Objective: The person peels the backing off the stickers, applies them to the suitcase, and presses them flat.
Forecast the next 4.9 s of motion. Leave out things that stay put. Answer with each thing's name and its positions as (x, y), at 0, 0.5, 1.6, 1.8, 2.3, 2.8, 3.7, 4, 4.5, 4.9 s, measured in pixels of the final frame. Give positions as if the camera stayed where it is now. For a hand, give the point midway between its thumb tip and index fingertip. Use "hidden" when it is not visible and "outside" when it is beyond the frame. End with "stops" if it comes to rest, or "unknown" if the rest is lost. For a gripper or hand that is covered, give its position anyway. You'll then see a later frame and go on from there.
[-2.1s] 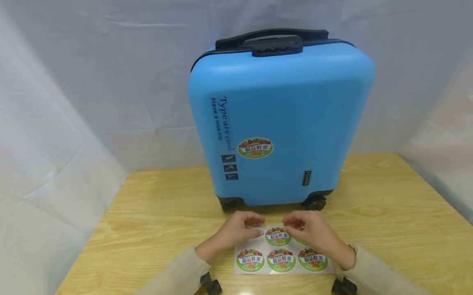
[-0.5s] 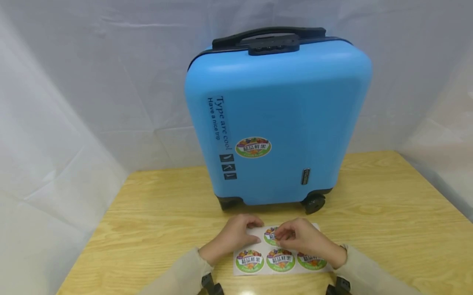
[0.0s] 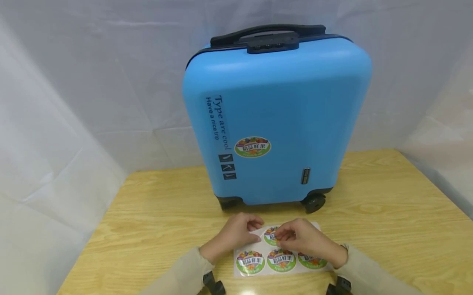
oval fruit sticker: (276, 236) (276, 236) (281, 237) (280, 236) (282, 236) (281, 237) (281, 238) (280, 239) (283, 239) (286, 237)
right hand: (267, 237) (268, 237) (264, 235) (264, 235) (264, 235) (264, 236) (270, 237) (275, 237) (281, 235) (285, 234)

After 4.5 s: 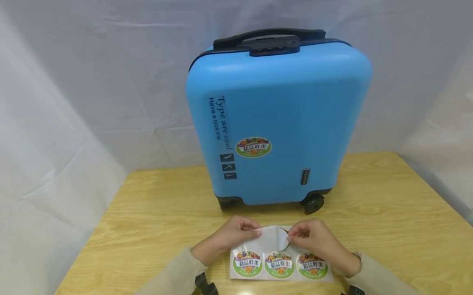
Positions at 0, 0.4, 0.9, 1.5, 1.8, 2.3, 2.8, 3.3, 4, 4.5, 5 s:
oval fruit sticker: (282, 239) (285, 237) (292, 232) (297, 230) (298, 230) (296, 228) (292, 227) (287, 225) (280, 222) stops
left hand: (255, 229) (253, 228) (253, 227) (254, 228) (253, 229) (253, 229) (252, 225) (255, 221) (264, 219) (269, 218) (270, 217)
right hand: (280, 235) (284, 234) (293, 229) (299, 225) (300, 223) (300, 223) (295, 223) (290, 222) (282, 219) (278, 222) (273, 225)

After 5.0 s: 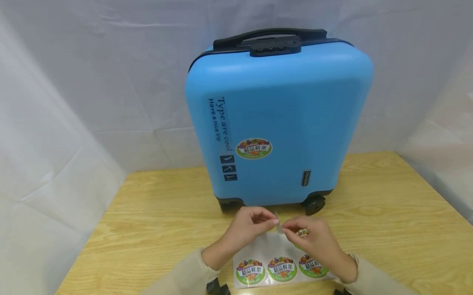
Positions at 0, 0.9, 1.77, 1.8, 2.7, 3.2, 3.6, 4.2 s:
oval fruit sticker: (279, 223) (286, 222) (279, 221) (279, 221) (279, 212) (280, 205) (277, 198) (266, 188)
left hand: (271, 218) (271, 220) (260, 216) (260, 216) (259, 207) (257, 202) (253, 195) (243, 186)
right hand: (274, 227) (273, 230) (288, 218) (288, 217) (286, 210) (288, 205) (285, 200) (275, 189)

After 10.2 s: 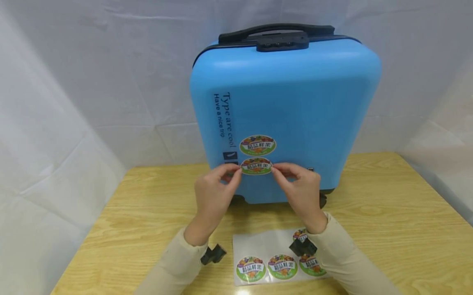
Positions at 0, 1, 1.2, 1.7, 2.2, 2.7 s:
left hand: (234, 168) (236, 169) (239, 168) (252, 166) (258, 164) (263, 166)

